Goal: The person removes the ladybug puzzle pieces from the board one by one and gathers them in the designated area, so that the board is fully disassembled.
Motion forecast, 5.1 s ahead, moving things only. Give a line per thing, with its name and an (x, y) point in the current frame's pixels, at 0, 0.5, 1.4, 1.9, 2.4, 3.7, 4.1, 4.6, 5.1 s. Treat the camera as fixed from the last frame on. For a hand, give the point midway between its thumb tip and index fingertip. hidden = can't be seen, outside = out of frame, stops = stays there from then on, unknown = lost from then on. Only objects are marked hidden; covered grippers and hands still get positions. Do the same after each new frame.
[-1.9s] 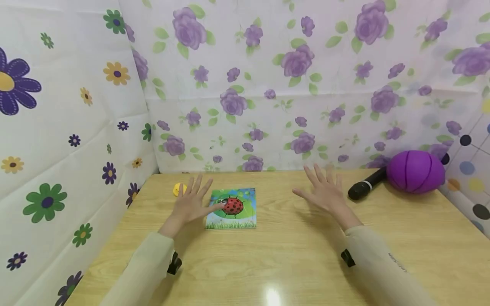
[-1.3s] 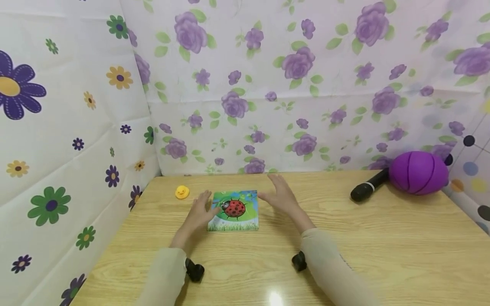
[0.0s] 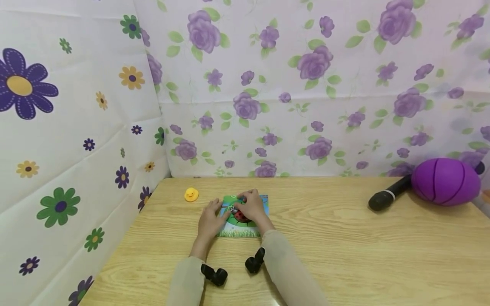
green corner puzzle piece: (230, 201) (231, 201) (231, 201) (240, 192) (256, 187) (296, 200) stops
right hand: (233, 199) (232, 199) (233, 197) (245, 188) (260, 182) (297, 192) (297, 193) (281, 185) (247, 195)

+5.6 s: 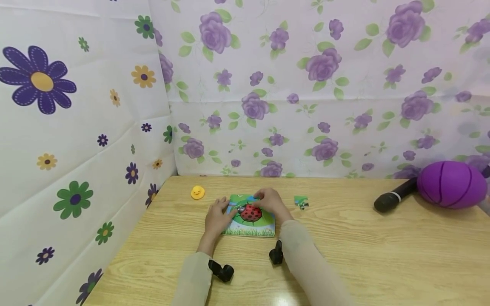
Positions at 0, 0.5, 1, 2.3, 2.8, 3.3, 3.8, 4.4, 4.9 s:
blue-green edge puzzle piece with red patch: (252, 200) (252, 199) (252, 199) (250, 198) (248, 191) (262, 187) (304, 187) (317, 197) (315, 199)
right hand: (249, 199) (249, 200) (250, 200) (252, 198) (252, 192) (263, 183) (302, 183) (315, 193) (313, 195)

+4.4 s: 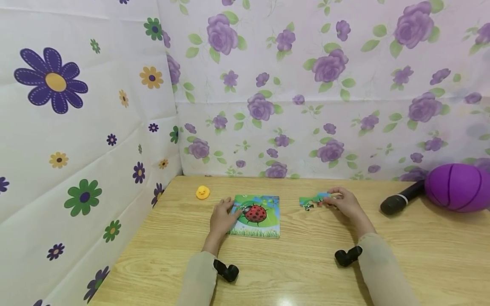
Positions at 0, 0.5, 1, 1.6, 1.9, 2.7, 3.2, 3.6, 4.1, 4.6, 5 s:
right hand: (320, 194) (319, 196) (316, 199) (317, 199) (316, 198) (295, 190) (263, 202) (260, 206) (264, 204) stops

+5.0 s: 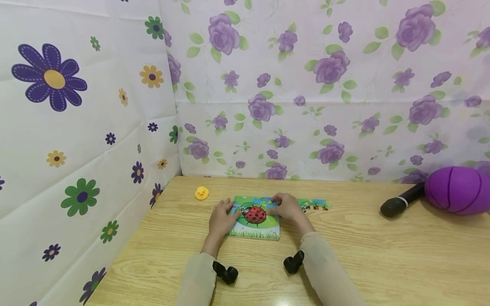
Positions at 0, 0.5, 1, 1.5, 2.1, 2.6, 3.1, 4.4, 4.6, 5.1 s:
blue corner puzzle piece: (271, 203) (272, 202) (272, 202) (277, 194) (316, 191) (339, 200) (340, 205) stops
right hand: (265, 204) (266, 204) (264, 202) (273, 192) (312, 187) (334, 195) (336, 201) (333, 203) (332, 200) (290, 192)

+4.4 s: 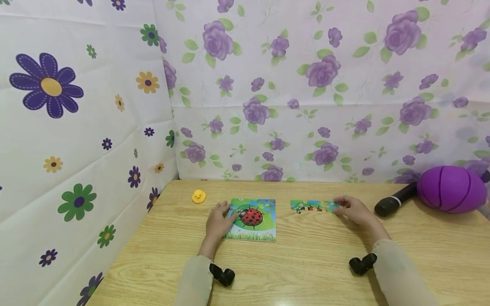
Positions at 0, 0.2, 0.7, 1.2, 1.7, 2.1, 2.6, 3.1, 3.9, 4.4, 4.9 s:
green puzzle piece with ladybug face: (239, 218) (239, 218) (239, 218) (239, 218) (239, 217) (237, 216) (237, 216) (237, 215) (238, 211) (253, 199) (289, 203)
right hand: (328, 204) (327, 200) (285, 193) (242, 206) (240, 212) (240, 214) (239, 215) (238, 212) (239, 205) (256, 194) (290, 196)

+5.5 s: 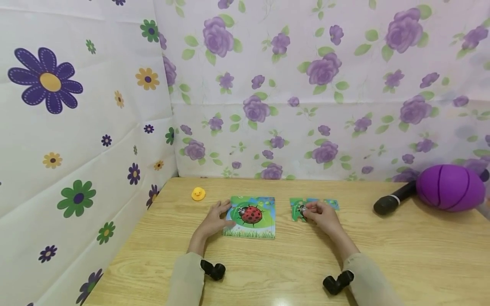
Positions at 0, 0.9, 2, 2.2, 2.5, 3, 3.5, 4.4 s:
right hand: (300, 208) (299, 211) (257, 205) (252, 206) (249, 211) (249, 213) (250, 213) (253, 206)

